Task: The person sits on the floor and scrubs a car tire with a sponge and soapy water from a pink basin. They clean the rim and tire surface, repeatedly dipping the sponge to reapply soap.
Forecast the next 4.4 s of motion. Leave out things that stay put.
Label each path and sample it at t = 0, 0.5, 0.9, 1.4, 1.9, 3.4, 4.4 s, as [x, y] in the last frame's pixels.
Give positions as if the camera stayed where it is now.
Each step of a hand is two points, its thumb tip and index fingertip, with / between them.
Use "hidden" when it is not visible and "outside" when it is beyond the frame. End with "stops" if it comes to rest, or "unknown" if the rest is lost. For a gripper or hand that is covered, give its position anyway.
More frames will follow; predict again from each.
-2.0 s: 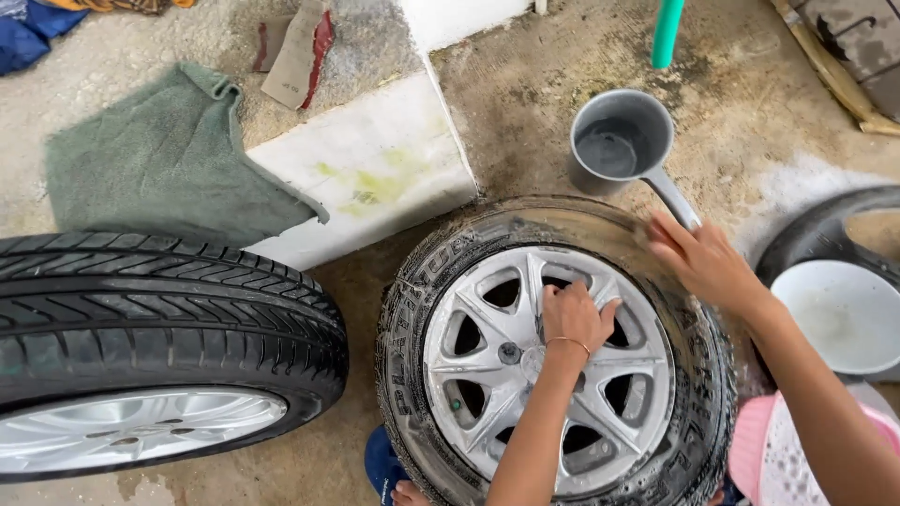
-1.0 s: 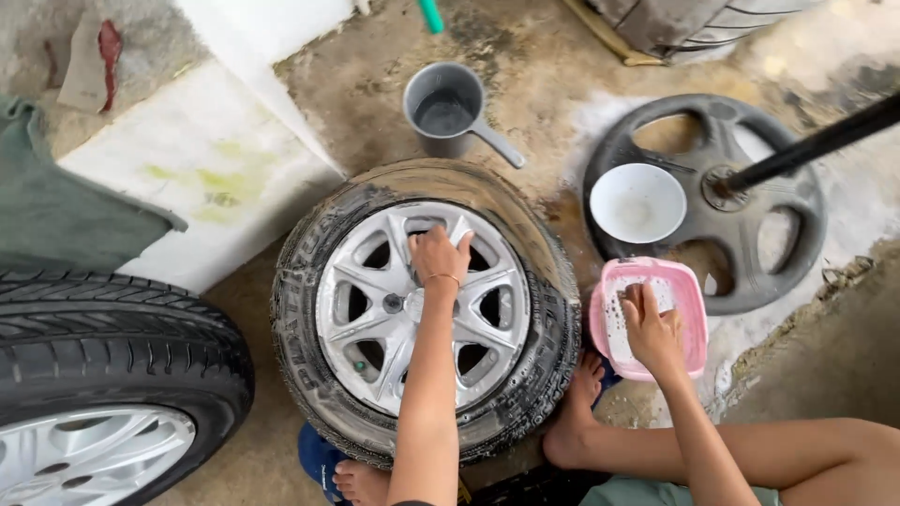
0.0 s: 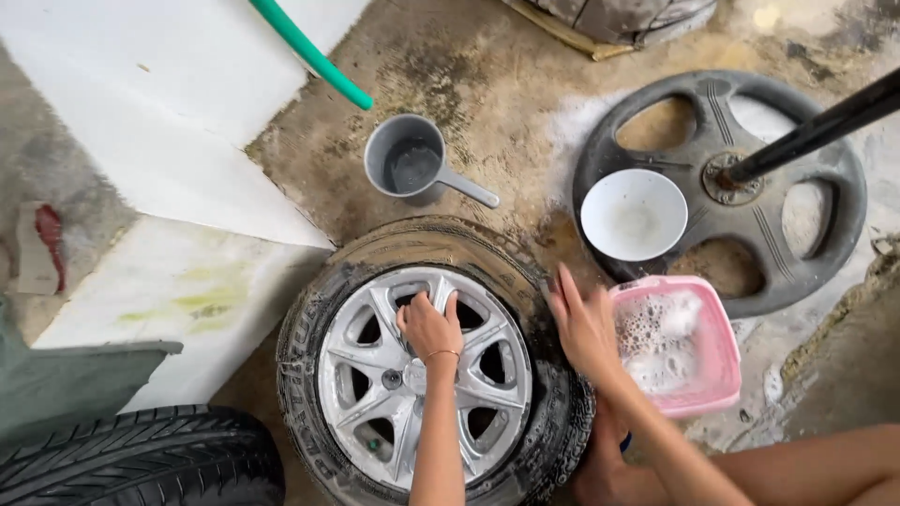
small scrubbing brush: [560, 298] [545, 266] [546, 262] [556, 287] [540, 281] [530, 257] [533, 249]
right hand: [555, 302]/[561, 267] [525, 238]/[530, 224] [530, 239]/[534, 229] [549, 275]/[555, 252] [545, 292]/[551, 269] [523, 254]/[534, 236] [517, 229]/[526, 223]

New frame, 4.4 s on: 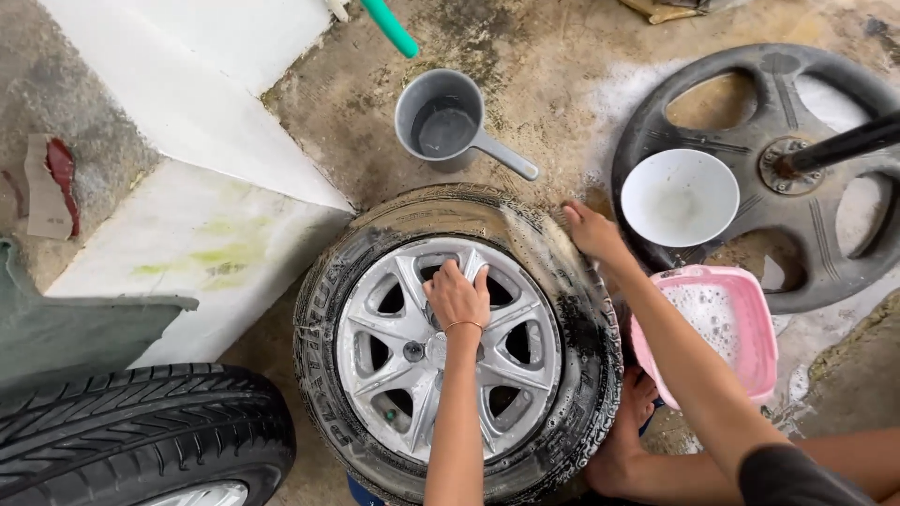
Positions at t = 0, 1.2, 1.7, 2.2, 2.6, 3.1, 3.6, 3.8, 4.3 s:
small scrubbing brush: [568, 229] [558, 240] [510, 234] [471, 220] [465, 241] [405, 229] [421, 179] [522, 200] [477, 169]
right hand: [554, 207]/[561, 201] [546, 231]/[557, 202] [488, 246]/[475, 224] [478, 251]/[454, 230] [467, 255]/[443, 241] [414, 246]/[384, 237] [403, 189]/[395, 166] [511, 209]/[510, 180] [472, 185]/[470, 173]

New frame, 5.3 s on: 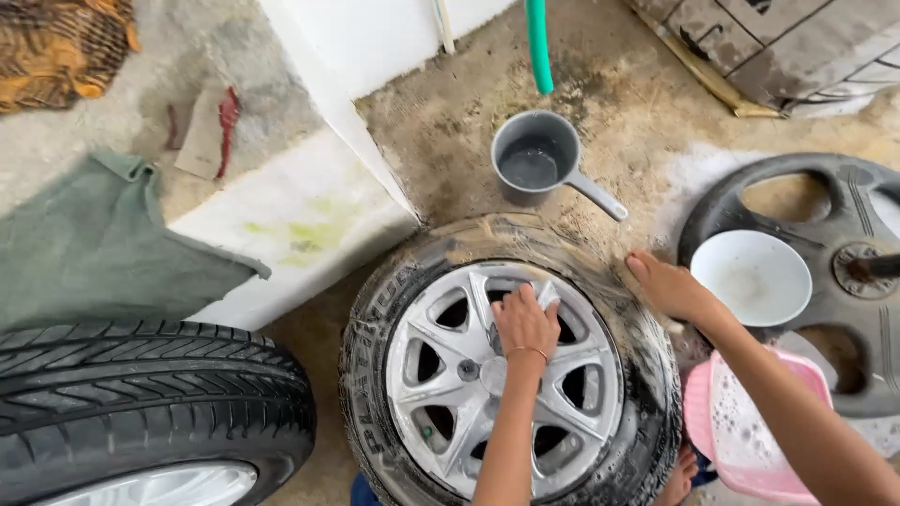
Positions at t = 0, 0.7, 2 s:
small scrubbing brush: [640, 278] [666, 315] [691, 371]
left hand: [560, 306]/[534, 302] [559, 308]/[533, 306] [603, 406]/[564, 364]
right hand: [622, 257]/[629, 257] [654, 287]/[654, 283] [692, 361]/[714, 340]

